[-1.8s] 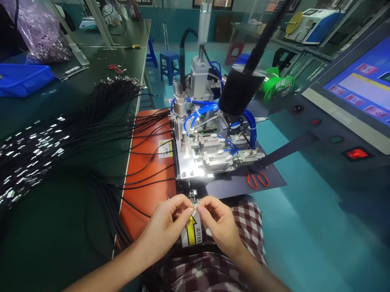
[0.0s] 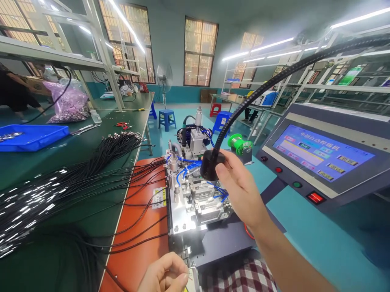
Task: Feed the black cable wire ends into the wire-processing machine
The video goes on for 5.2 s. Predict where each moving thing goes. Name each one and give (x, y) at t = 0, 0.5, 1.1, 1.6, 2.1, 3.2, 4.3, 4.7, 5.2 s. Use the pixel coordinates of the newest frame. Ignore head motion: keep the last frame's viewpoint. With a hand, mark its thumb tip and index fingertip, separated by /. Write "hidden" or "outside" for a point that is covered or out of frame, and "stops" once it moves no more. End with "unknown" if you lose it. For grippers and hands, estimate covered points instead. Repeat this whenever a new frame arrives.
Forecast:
black gooseneck lamp: (211, 165) (219, 160) stops
black cable with stripped end: hidden (127, 282) (130, 273) (131, 274) (130, 275) (131, 273) stops
right hand: (218, 164)/(212, 149) (201, 254)/(198, 255) (191, 271)/(191, 281) (195, 261)/(196, 268) (194, 268)/(196, 280) (192, 276)/(195, 283) (192, 272)/(195, 278) stops

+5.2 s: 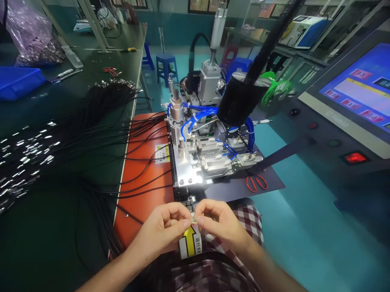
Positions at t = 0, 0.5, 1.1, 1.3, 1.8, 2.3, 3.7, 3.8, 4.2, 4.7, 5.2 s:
black cable with stripped end: (133, 217) (133, 219) (135, 217) (137, 215) (139, 208) stops
left hand: (197, 220)/(191, 224) (196, 215)/(191, 221) (194, 214)/(192, 216) (194, 217)/(193, 219) (181, 206)/(191, 203) (180, 209)/(193, 200) stops
right hand: (194, 218)/(197, 223) (198, 209)/(196, 215) (193, 211)/(197, 219) (195, 213)/(199, 222) (198, 196)/(202, 202) (198, 196)/(200, 202) (199, 195)/(201, 202) (199, 195)/(201, 202) (200, 195)/(201, 202) (201, 194)/(201, 200) (199, 193)/(198, 199)

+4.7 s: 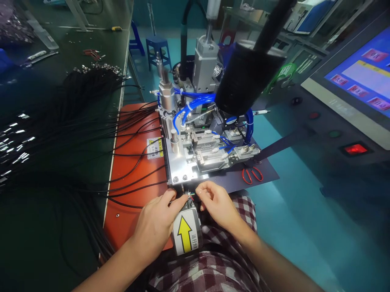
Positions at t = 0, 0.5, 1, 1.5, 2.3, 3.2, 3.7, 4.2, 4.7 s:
black cable with stripped end: (130, 208) (129, 206) (128, 207) (129, 206) (128, 207) (127, 206) (127, 207) (129, 207) (135, 190)
left hand: (174, 207)/(186, 196) (174, 207)/(186, 196) (174, 205)/(186, 198) (174, 204)/(186, 197) (175, 205)/(186, 197) (171, 208)/(184, 198) (173, 209)/(184, 198) (176, 208)/(187, 197) (139, 230)/(156, 205)
right hand: (196, 190)/(196, 196) (194, 189)/(194, 195) (190, 191)/(191, 196) (191, 189)/(195, 197) (195, 195)/(198, 205) (191, 189)/(194, 199) stops

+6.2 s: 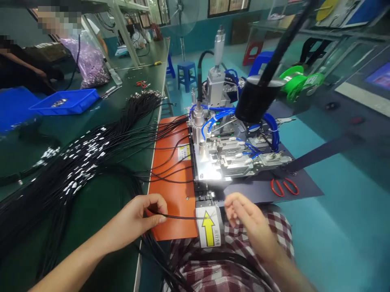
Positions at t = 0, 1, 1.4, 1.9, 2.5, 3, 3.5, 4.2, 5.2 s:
black cable with stripped end: (149, 212) (167, 198) (165, 200) (163, 198) (164, 199) stops
left hand: (164, 217)/(164, 218) (220, 201)/(218, 206) (217, 201)/(212, 206) (217, 196)/(217, 198) (216, 197)/(213, 199) (219, 198)/(215, 201) (217, 200)/(213, 203) (218, 199)/(213, 203) (221, 199)/(215, 202)
right hand: (233, 199)/(227, 207) (231, 192)/(229, 205) (222, 199)/(225, 207) (217, 199)/(219, 205) (222, 195)/(223, 202) (224, 197)/(223, 203) (218, 200)/(221, 204) stops

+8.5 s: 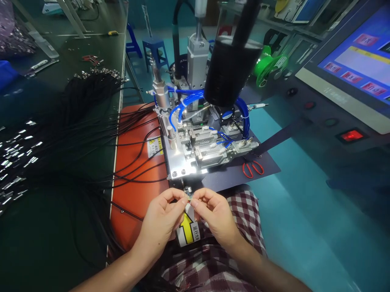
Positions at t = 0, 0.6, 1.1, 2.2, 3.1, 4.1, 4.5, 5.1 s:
left hand: (191, 196)/(187, 203) (190, 196)/(187, 203) (194, 202)/(190, 203) (175, 197)/(178, 198) (175, 198)/(188, 191) stops
right hand: (190, 200)/(194, 203) (192, 198)/(192, 200) (192, 199)/(196, 207) (192, 187)/(195, 192) stops

